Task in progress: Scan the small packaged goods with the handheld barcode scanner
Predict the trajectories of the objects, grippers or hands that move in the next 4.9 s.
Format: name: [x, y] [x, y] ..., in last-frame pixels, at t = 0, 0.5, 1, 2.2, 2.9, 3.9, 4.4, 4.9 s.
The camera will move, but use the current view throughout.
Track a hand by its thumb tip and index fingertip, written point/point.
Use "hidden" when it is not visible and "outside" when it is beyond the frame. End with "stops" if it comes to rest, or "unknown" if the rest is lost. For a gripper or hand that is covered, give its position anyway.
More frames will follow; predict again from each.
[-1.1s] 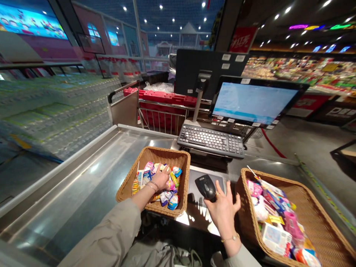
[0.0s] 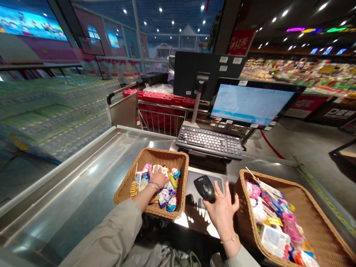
pink and white egg-shaped candy: hidden hidden hidden [171, 172] [180, 170] [184, 170] [188, 169] [190, 167]
left hand: [171, 177]/[165, 175] [165, 183]/[168, 172] [166, 188]/[164, 180] [172, 178]/[171, 167] [181, 177]/[179, 164] [184, 176]/[184, 164] [189, 175]/[188, 163] [190, 173]/[190, 162]
right hand: [207, 197]/[209, 196] [207, 197]/[208, 195] [207, 198]/[208, 197] [208, 199]/[207, 197] [206, 199]/[204, 193] [207, 199]/[203, 194] [213, 202]/[207, 192] [214, 204]/[208, 194]

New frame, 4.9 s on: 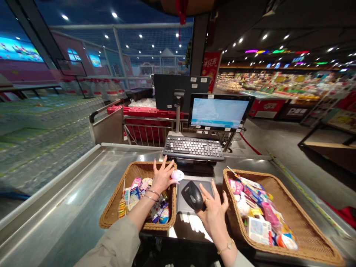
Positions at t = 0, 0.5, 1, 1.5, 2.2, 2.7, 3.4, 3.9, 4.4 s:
pink and white egg-shaped candy: [177, 175] [176, 175] [175, 175] [175, 172] [175, 167] stops
left hand: [178, 180]/[177, 171] [177, 179]/[175, 170] [176, 179]/[175, 169] [175, 175]/[174, 166] [175, 170]/[171, 160] unknown

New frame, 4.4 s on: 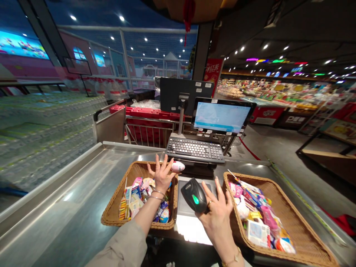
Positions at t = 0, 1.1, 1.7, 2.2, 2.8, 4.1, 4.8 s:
black handheld barcode scanner: [194, 195] [227, 196] [271, 210] [303, 229] [298, 227] [202, 191] [196, 192]
pink and white egg-shaped candy: [177, 167] [204, 166] [236, 183] [259, 206] [263, 210] hidden hidden
left hand: [175, 170]/[173, 160] [203, 169]/[201, 159] [234, 185]/[236, 174] [256, 212]/[262, 197] [267, 208]/[273, 195] [166, 185]/[166, 175] [148, 204]/[153, 200]
right hand: [202, 204]/[198, 202] [234, 207]/[233, 198] [269, 217]/[274, 216] [302, 236]/[308, 236] [297, 235]/[304, 233] [205, 201]/[208, 191] [198, 202]/[200, 196]

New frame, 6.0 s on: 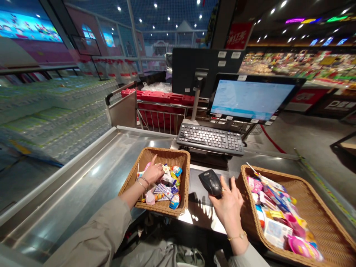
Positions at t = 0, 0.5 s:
left hand: [163, 173]/[164, 176] [170, 166]/[171, 165]

